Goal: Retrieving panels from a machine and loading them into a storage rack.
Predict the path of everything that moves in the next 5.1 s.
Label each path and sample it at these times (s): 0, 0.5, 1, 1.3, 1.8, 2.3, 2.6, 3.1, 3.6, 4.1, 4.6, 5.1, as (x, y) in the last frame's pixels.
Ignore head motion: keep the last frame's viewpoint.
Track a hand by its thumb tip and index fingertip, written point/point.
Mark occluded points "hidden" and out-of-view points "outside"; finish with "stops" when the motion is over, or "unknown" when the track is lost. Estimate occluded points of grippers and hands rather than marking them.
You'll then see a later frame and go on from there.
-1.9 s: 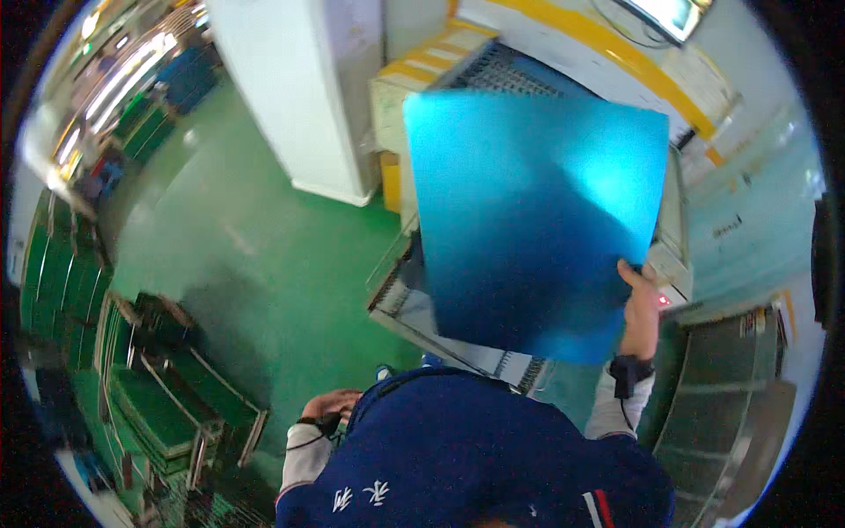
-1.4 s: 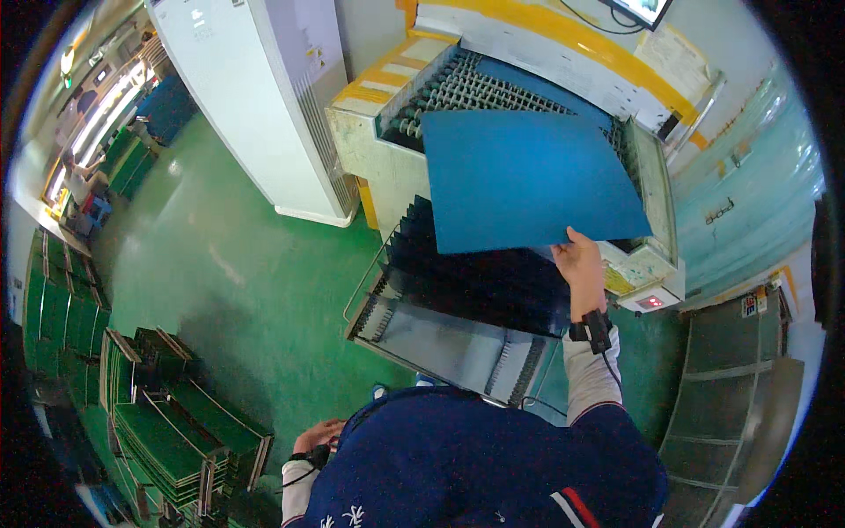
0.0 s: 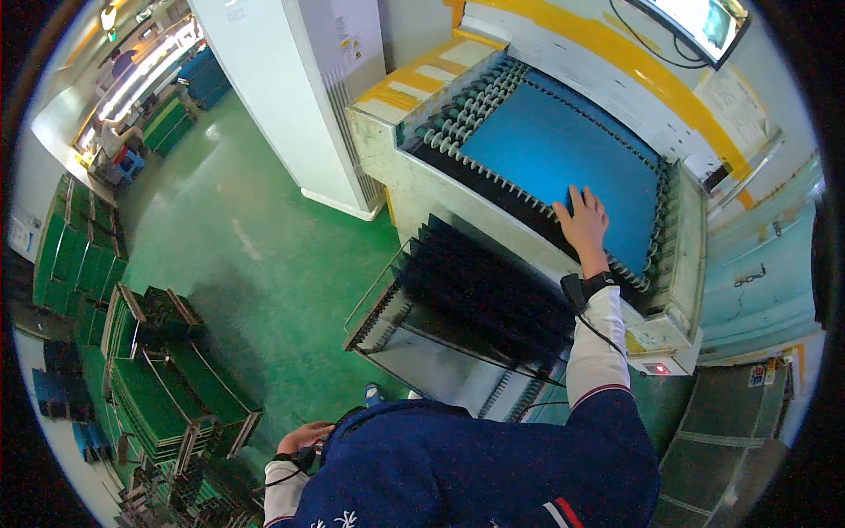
blue rectangular panel: (565, 161) (565, 162) (564, 162) (552, 144) stops
blue rectangular panel: hidden hidden (431, 340) (431, 340) (435, 346) (449, 328) (454, 325) (451, 323) (457, 320) stops
left hand: (332, 429)/(334, 429) (332, 425)/(333, 423) (336, 418)/(339, 420) (341, 419)/(337, 421) (341, 419)/(337, 421) (340, 412)/(342, 412) (333, 406)/(335, 409) (328, 402)/(333, 404) (325, 395)/(332, 398) (322, 398)/(329, 402) (321, 396)/(327, 398) (316, 393)/(322, 400)

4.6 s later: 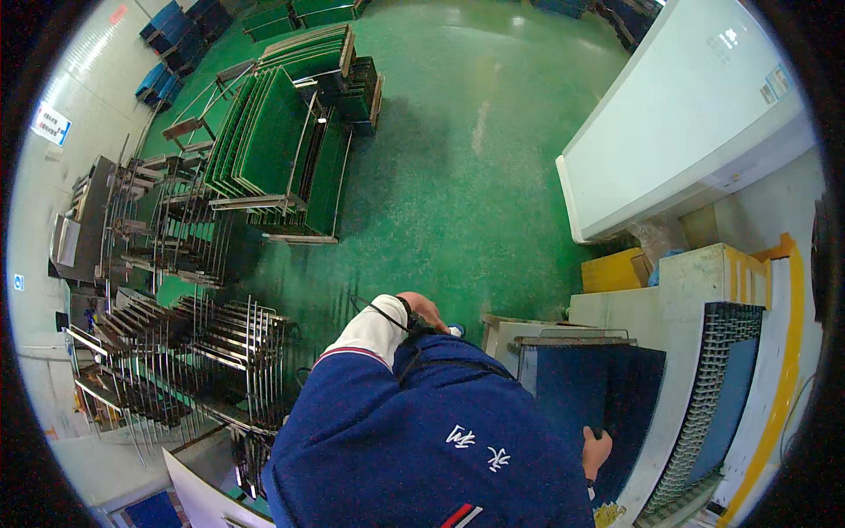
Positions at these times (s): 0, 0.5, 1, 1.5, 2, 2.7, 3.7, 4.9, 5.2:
blue rectangular panel: (572, 400) (572, 399) (570, 400) (573, 396) (573, 397) (573, 395) (574, 397) (581, 415) (634, 436)
left hand: (446, 332)/(436, 329) (449, 330)/(437, 332) (447, 330)/(435, 332) (450, 332)/(439, 331) (455, 335)/(441, 334) (450, 334)/(439, 333) (447, 336)/(437, 338) (458, 357)/(447, 352) (463, 357)/(449, 351)
right hand: (585, 430)/(599, 432) (586, 430)/(600, 432) (585, 429)/(598, 431) (588, 427)/(600, 431) (587, 428)/(602, 430) (588, 428)/(602, 430) (588, 427)/(605, 430) (594, 451)/(603, 451) (646, 498)/(649, 497)

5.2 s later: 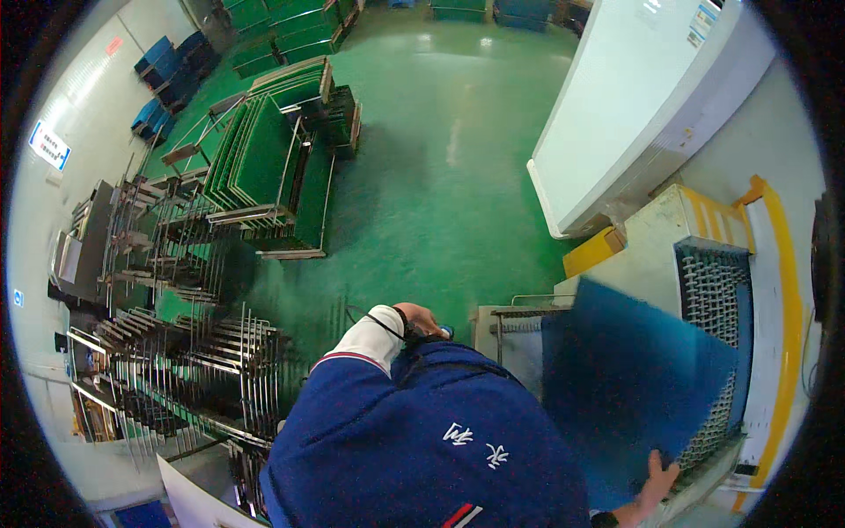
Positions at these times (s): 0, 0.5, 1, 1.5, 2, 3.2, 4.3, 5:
blue rectangular panel: (631, 393) (701, 383) (714, 383) (717, 372) (711, 368) (728, 364) stops
left hand: (446, 336)/(433, 336) (429, 330)/(425, 333) (425, 334)/(416, 332) (420, 336)/(412, 334) (426, 340)/(419, 344) (441, 339)/(428, 334) (427, 328)/(417, 334) (423, 320)/(411, 323)
right hand: (658, 457)/(662, 459) (673, 449)/(678, 444) (694, 411)/(689, 404) (696, 402)/(688, 394) (684, 393)/(698, 388) (597, 405)/(603, 395) (586, 403)/(598, 396) (587, 412)/(596, 413)

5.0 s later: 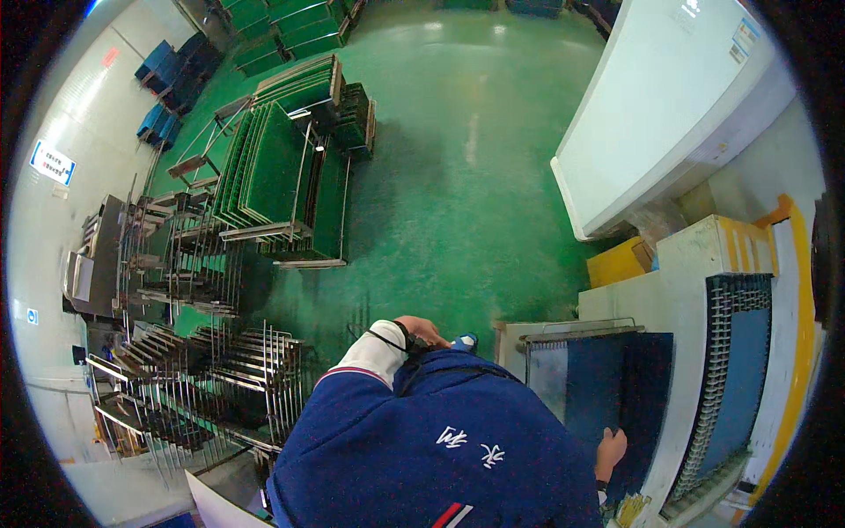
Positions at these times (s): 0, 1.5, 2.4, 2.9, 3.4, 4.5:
left hand: (448, 347)/(435, 346) (452, 367)/(441, 366) (462, 370)/(452, 367) (471, 364)/(461, 362) (479, 351)/(468, 350) (469, 360)/(465, 359)

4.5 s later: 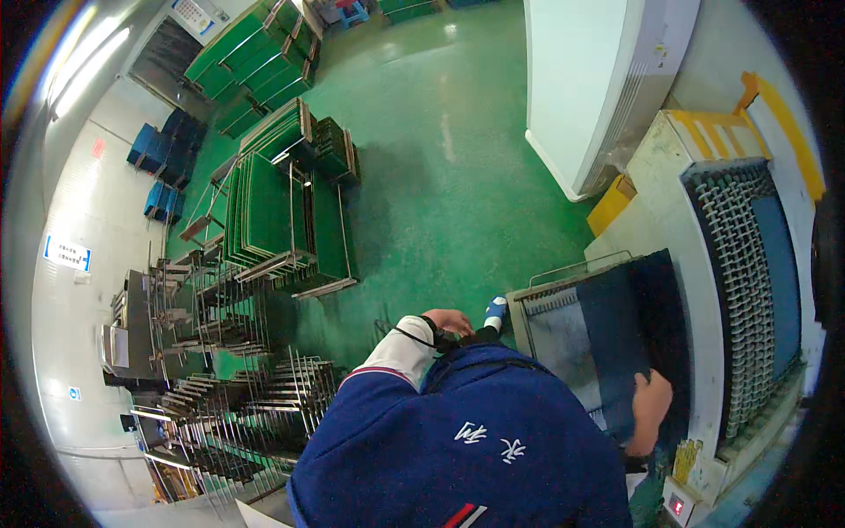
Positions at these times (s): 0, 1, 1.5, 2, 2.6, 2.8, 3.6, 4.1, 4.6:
blue rectangular panel: (614, 346) (753, 343) (757, 325) (762, 319) (749, 304) (745, 306) (758, 290) stops
right hand: (640, 379)/(651, 374) (705, 407)/(707, 401) (705, 366)/(692, 363) (709, 357)/(694, 352) (716, 353)/(708, 347) (717, 350)/(710, 341) (688, 348)/(680, 343) (655, 375)/(663, 364) (639, 374)/(648, 362)

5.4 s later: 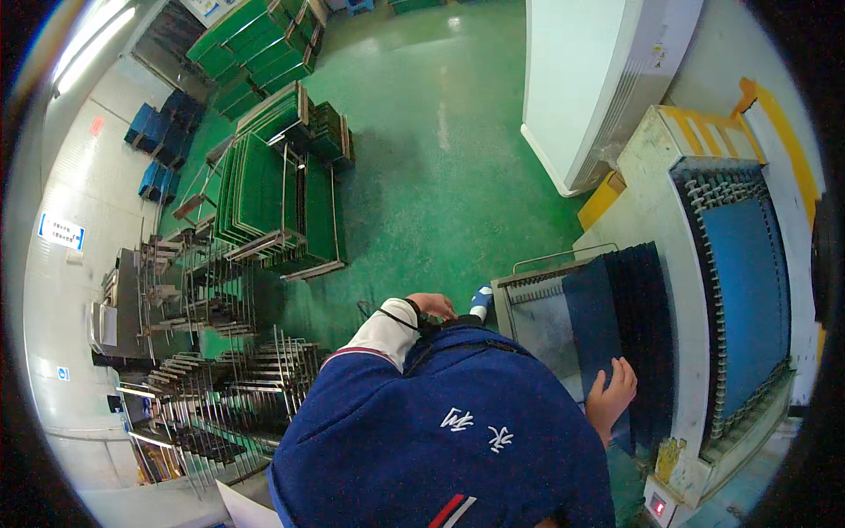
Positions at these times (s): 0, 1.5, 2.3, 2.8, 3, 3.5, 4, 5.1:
right hand: (604, 375)/(618, 361) (618, 361)/(630, 361) stops

